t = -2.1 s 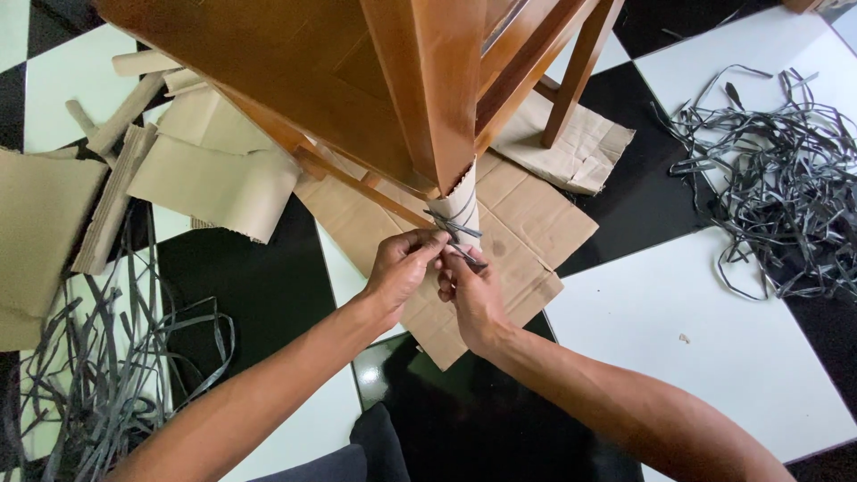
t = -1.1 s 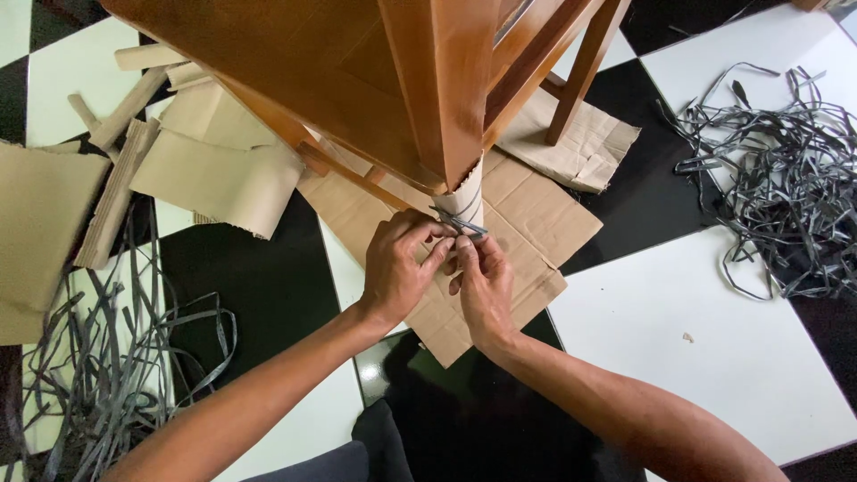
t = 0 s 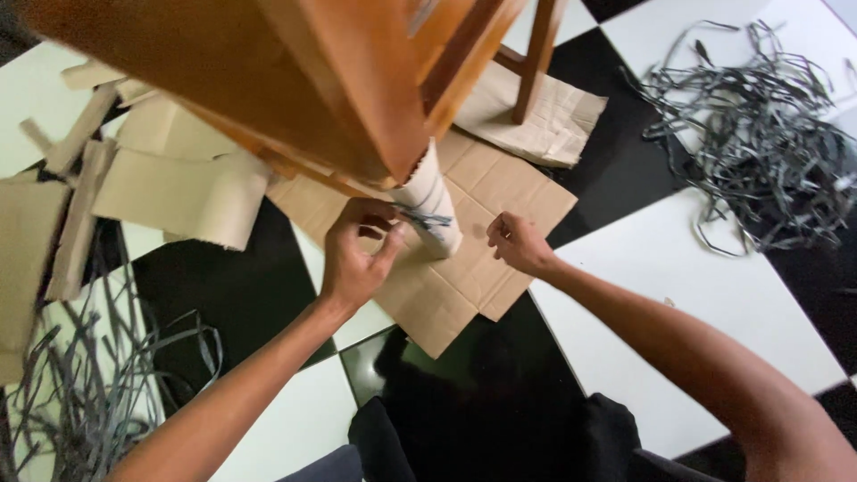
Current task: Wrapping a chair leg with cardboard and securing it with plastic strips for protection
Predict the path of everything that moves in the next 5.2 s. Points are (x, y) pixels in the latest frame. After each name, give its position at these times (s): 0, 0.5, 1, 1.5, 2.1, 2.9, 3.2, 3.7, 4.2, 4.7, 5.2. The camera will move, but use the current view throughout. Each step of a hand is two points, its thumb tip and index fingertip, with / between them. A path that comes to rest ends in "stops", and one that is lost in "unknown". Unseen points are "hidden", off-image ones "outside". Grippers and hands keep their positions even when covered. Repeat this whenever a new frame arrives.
gray plastic strip: hidden hidden hidden (684, 185) (759, 220) (485, 221) hidden hidden hidden (520, 293) (503, 262)
left hand: (404, 229)/(393, 215) (386, 236)/(375, 230) (380, 239)/(367, 230) (365, 279)/(352, 268) (412, 290)/(401, 254) (435, 278)/(445, 276) (454, 288)/(458, 280) (464, 278)/(460, 239) (461, 282)/(461, 246) (449, 276)/(458, 227) (425, 236)/(433, 232)
right hand: (494, 231)/(493, 232) (692, 146)/(680, 156) (703, 182)/(693, 189) (659, 190)/(663, 196) (837, 100)/outside (455, 290)/(469, 237) (439, 288)/(459, 230) (445, 282)/(460, 239) (443, 284)/(459, 253) (497, 230)/(490, 205) (462, 220)/(457, 216)

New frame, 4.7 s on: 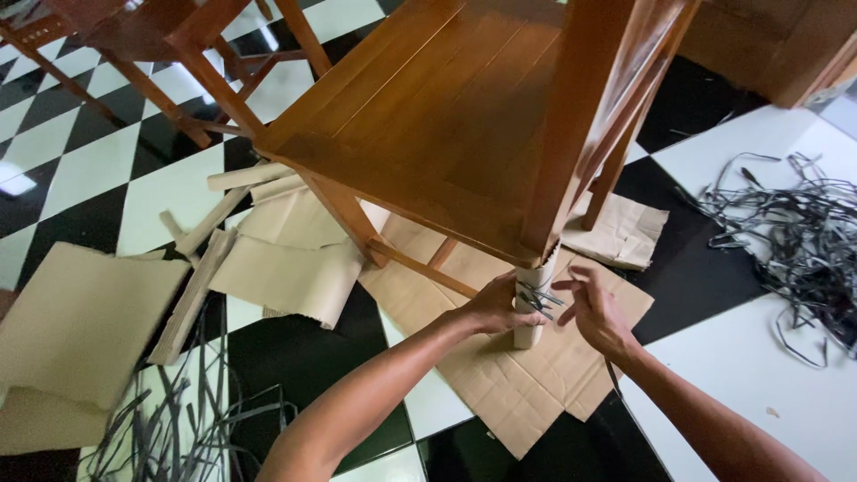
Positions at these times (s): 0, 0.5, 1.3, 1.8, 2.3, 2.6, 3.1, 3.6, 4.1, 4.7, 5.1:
gray plastic strip: (600, 345) (576, 321) (557, 286) (528, 304) (528, 304) (521, 317) (502, 310) (500, 316) (508, 311) (515, 304) (519, 305)
left hand: (538, 324)/(542, 285) (507, 294)/(514, 292) (499, 271)/(502, 269) (479, 309)/(479, 310) (491, 311)/(481, 314) (494, 325)/(489, 326) (505, 336)/(496, 339) (503, 353)/(493, 354) (501, 310)/(501, 308) (510, 304)/(508, 327) (499, 296)/(499, 295)
right hand: (577, 289)/(569, 268) (538, 283)/(533, 280) (540, 267)/(538, 260) (555, 320)/(541, 316) (543, 321)/(534, 320) (536, 328)/(526, 325) (514, 310)/(516, 309) (513, 314)/(511, 316) (510, 319)/(510, 320) (523, 309)/(533, 318) (529, 316)/(535, 315)

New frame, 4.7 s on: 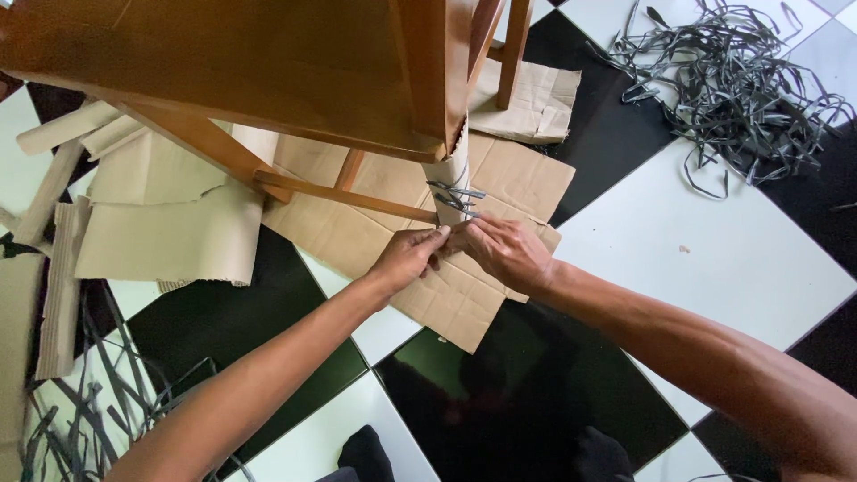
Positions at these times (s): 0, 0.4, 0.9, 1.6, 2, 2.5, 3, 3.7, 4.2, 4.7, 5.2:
gray plastic strip: (450, 230) (454, 231) (458, 230) (462, 229) (458, 228) (459, 212) (457, 206) (458, 214) (455, 225) (461, 219) (467, 217)
left hand: (445, 232)/(448, 257) (431, 226)/(431, 224) (451, 222)/(452, 238) (460, 226)/(438, 211) (436, 219)/(432, 219) (418, 207)/(416, 212) (414, 199)/(412, 206) (443, 221)/(440, 227) (447, 219)/(451, 229) (454, 214)/(456, 221) (456, 219)/(452, 220)
right hand: (459, 234)/(471, 242) (468, 240)/(474, 238) (462, 246)/(470, 245) (461, 241)/(470, 237) (464, 238)/(473, 233) (477, 229)/(479, 212) (483, 214)/(489, 220) (481, 219)/(480, 221) (454, 232)/(450, 242) (457, 230)/(453, 240) (457, 230)/(456, 235)

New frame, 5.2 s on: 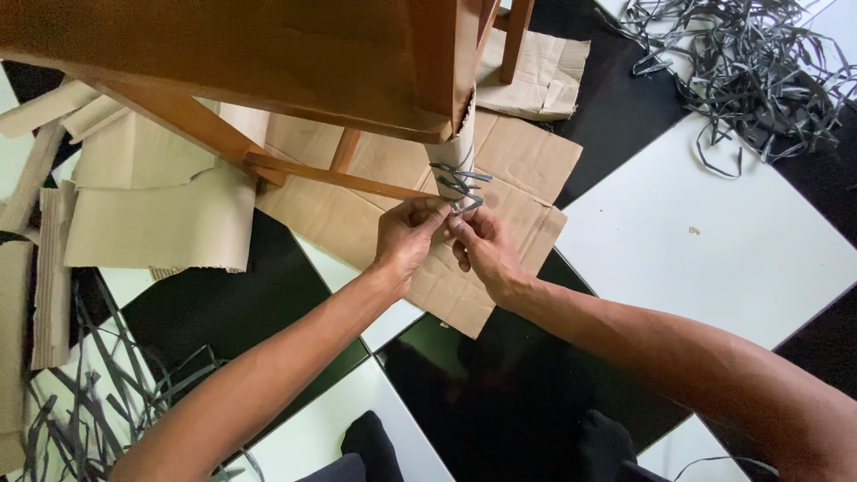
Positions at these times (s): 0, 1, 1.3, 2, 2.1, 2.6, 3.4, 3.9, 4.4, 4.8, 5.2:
gray plastic strip: hidden hidden hidden hidden hidden (702, 162) (639, 184) (454, 174) (423, 207) (431, 234) (436, 238)
left hand: (451, 209)/(447, 210) (450, 212)/(441, 207) (450, 212)/(442, 203) (436, 202)/(433, 205) (437, 204)/(433, 205) (691, 444)/(712, 466) (487, 277)/(482, 281) (422, 202)/(420, 188) (400, 229)/(402, 236) (407, 250)/(408, 251) (434, 261)/(436, 264)
right hand: (452, 220)/(451, 225) (457, 213)/(452, 209) (461, 205)/(454, 211) (481, 191)/(474, 202) (482, 192)/(477, 203) (653, 195)/(651, 194) (618, 188)/(617, 189) (452, 179)/(440, 174) (484, 225)/(473, 221) (463, 236)/(456, 239) (438, 235)/(442, 242)

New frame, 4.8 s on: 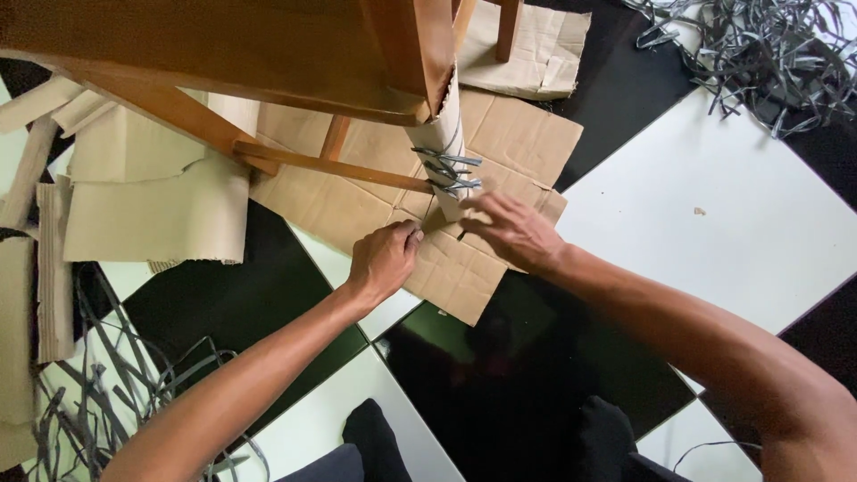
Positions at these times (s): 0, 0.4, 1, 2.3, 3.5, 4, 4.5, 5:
gray plastic strip: (442, 218) (446, 222) (445, 208) (448, 202) (451, 209) (454, 213) (451, 206) (452, 202)
left hand: (417, 235)/(418, 236) (445, 246)/(447, 249) (440, 215)/(436, 219) (426, 200)/(426, 208) (449, 211)/(446, 214) (443, 210)/(441, 214) (448, 216)/(441, 217) (445, 213)/(443, 209)
right hand: (474, 220)/(467, 223) (448, 219)/(453, 226) (454, 211)/(460, 216) (470, 209)/(475, 196) (457, 215)/(445, 222) (452, 218)/(446, 219) (451, 209)/(446, 213) (457, 204)/(449, 213)

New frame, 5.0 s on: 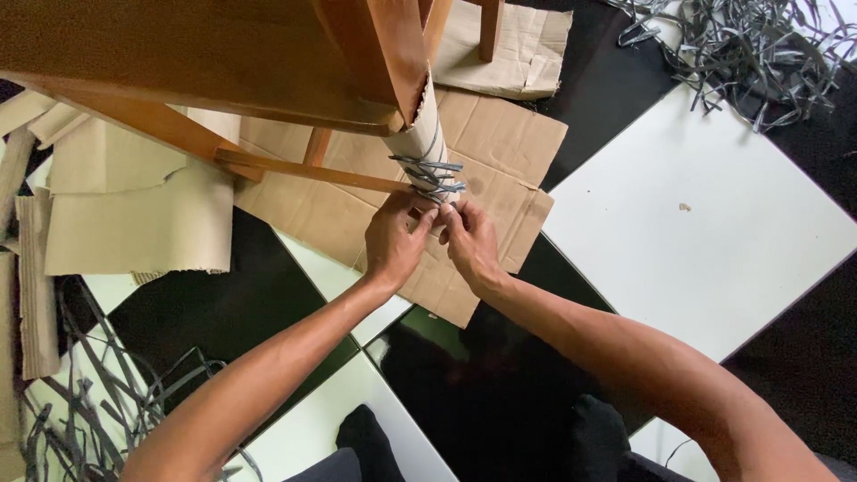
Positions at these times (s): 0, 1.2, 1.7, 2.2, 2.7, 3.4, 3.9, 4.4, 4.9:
gray plastic strip: hidden (678, 115) (678, 115) (678, 115) (667, 124) (464, 250) (472, 216) (447, 181) (413, 209)
right hand: (446, 206)/(439, 215) (643, 158)/(648, 152) (654, 162)/(661, 142) (639, 153)/(648, 142) (634, 162)/(647, 149) (470, 316)/(458, 300) (476, 208)/(467, 214) (455, 192)/(437, 190) (456, 184)/(449, 178)

